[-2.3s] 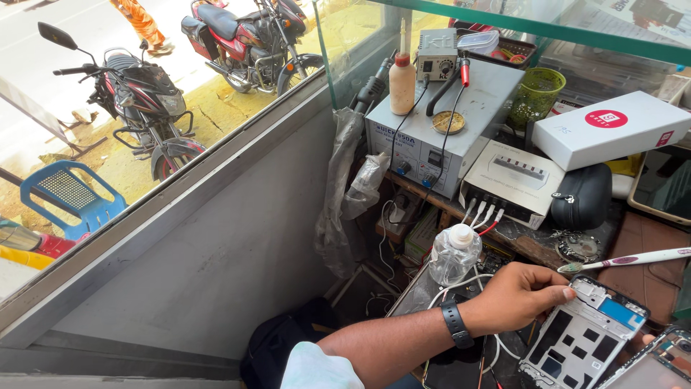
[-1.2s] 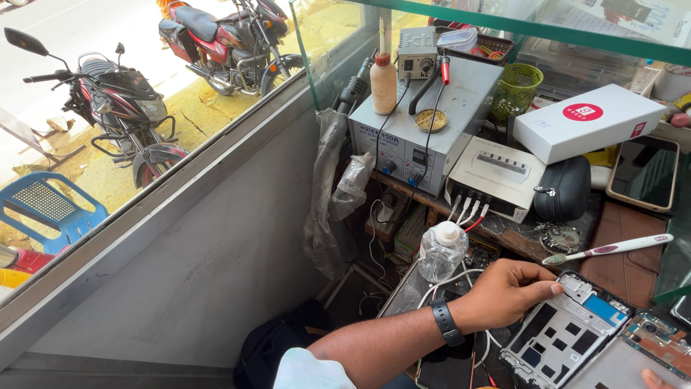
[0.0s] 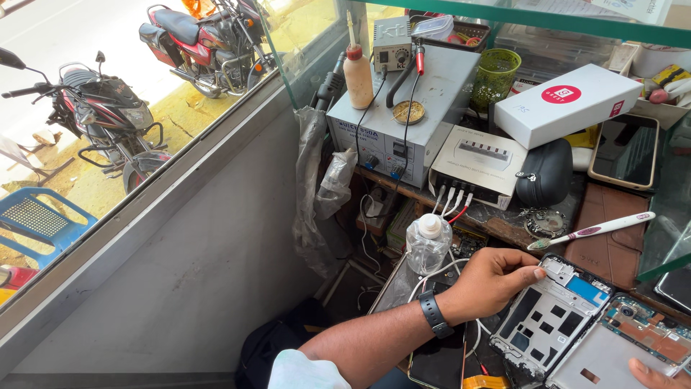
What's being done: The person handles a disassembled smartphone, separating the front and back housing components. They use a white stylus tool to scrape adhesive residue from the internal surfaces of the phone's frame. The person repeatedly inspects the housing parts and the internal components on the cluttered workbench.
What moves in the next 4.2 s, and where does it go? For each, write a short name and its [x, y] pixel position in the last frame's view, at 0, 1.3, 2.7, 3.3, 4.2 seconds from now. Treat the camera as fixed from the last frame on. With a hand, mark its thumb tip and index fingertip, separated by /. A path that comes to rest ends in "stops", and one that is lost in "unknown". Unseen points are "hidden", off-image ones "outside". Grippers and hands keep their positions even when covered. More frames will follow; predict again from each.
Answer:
phone frame with circuit board: [618, 351] [612, 362] [619, 362] [624, 364] [626, 364]
left hand: [542, 273]/[545, 275] [539, 270]/[543, 272] [543, 281]/[554, 253] [544, 284]/[552, 269] [547, 284]/[546, 283]
right hand: [585, 340]/[597, 319] [632, 354]/[625, 333] [628, 385]/[624, 352] [632, 365]/[634, 328] [632, 359]/[634, 332]

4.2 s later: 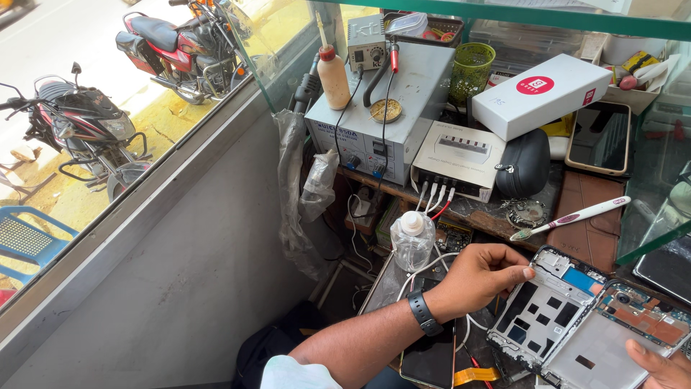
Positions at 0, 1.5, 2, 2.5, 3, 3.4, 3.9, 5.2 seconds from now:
cracked phone frame with blue patch: [545, 309] [531, 293] [508, 288] [488, 286] [481, 293] [484, 297] [482, 298] [510, 301]
left hand: [530, 273]/[530, 272] [513, 252]/[515, 252] [507, 245]/[515, 251] [510, 253]/[525, 249] [488, 228]/[534, 258] [499, 237]/[531, 273] [502, 239]/[527, 276] [497, 245]/[507, 258]
right hand: [619, 340]/[620, 313] [627, 337]/[607, 308] [612, 336]/[582, 305] [623, 334]/[590, 303] [627, 329]/[600, 294] [623, 327]/[588, 300] [624, 329]/[587, 301] [620, 332]/[590, 305]

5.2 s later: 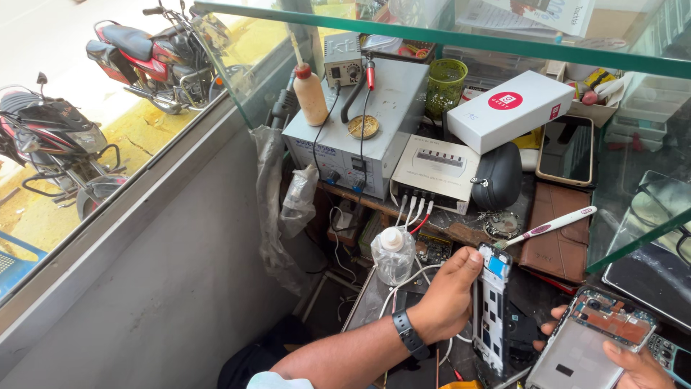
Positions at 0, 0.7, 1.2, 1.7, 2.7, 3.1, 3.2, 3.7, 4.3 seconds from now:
cracked phone frame with blue patch: [492, 308] [512, 306] [522, 306] [527, 314] [526, 321] [525, 319] [525, 318] [523, 320] [539, 317]
phone frame with circuit board: [588, 348] [557, 338] [585, 341] [587, 353] [585, 358] [586, 352] [584, 353] [587, 354] [607, 344]
left hand: [478, 253]/[488, 265] [497, 263]/[503, 263] [504, 265]/[512, 266] [518, 274]/[522, 269] [521, 286]/[527, 258] [516, 283]/[520, 258] [516, 282]/[520, 256] [516, 283]/[519, 259] [534, 301]/[530, 255]
right hand: [598, 333]/[569, 306] [581, 331]/[568, 310] [608, 331]/[585, 303] [609, 346]/[586, 315] [607, 355]/[584, 330] [607, 350]/[583, 324] [607, 351]/[582, 324] [611, 349]/[589, 324] [626, 343]/[604, 307]

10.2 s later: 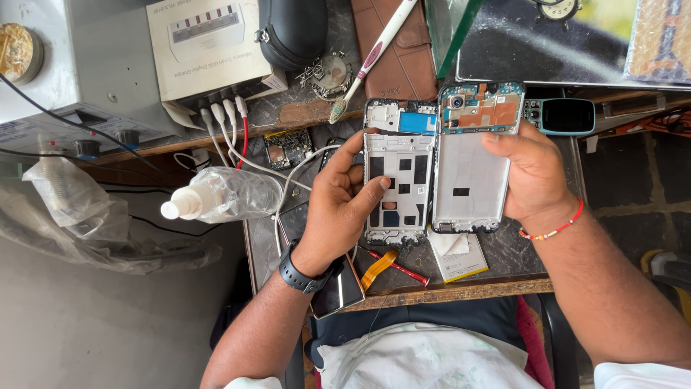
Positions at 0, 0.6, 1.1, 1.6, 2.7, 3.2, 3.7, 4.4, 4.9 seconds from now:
cracked phone frame with blue patch: [398, 171] [399, 173] [408, 176] [415, 191] [379, 160] [363, 154] [374, 156] [375, 170] [371, 176]
phone frame with circuit board: [475, 158] [475, 160] [479, 159] [467, 171] [489, 164] [450, 148] [452, 157] [451, 167] [444, 171]
left hand: [385, 181]/[373, 131] [367, 168]/[377, 134] [377, 182]/[385, 142] [409, 221]/[416, 159] [369, 167]/[355, 121] [354, 161]/[334, 115] [364, 164]/[341, 110] [365, 170]/[342, 111] [362, 159]/[350, 122]
right hand: [491, 139]/[464, 114] [489, 140]/[467, 116] [497, 140]/[472, 111] [486, 148]/[449, 130] [530, 139]/[460, 83] [450, 138]/[473, 67] [456, 145]/[451, 120] [459, 156]/[451, 132] [453, 160]/[443, 137]

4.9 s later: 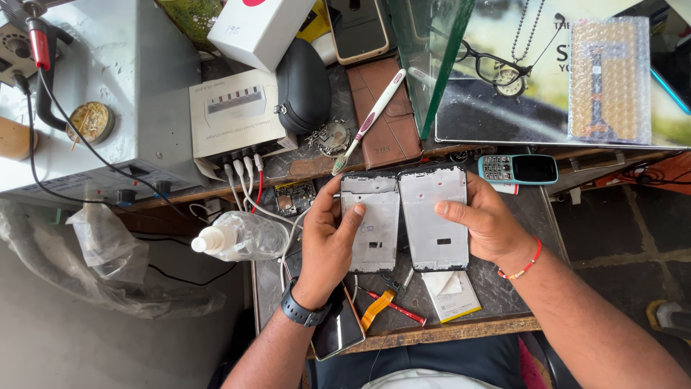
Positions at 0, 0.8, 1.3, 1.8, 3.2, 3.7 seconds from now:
cracked phone frame with blue patch: [370, 221] [369, 221] [368, 217] [370, 215] [424, 249] [417, 261]
phone frame with circuit board: [435, 218] [437, 216] [446, 204] [447, 203] [487, 218] [453, 231]
left hand: [362, 207]/[352, 176] [361, 208]/[352, 178] [359, 205]/[349, 175] [358, 206]/[348, 176] [413, 249]/[402, 195] [408, 237]/[399, 208]
right hand: [441, 209]/[433, 189] [443, 204]/[432, 185] [450, 190]/[444, 168] [452, 190]/[449, 166] [532, 160]/[430, 167] [477, 173]/[406, 188]

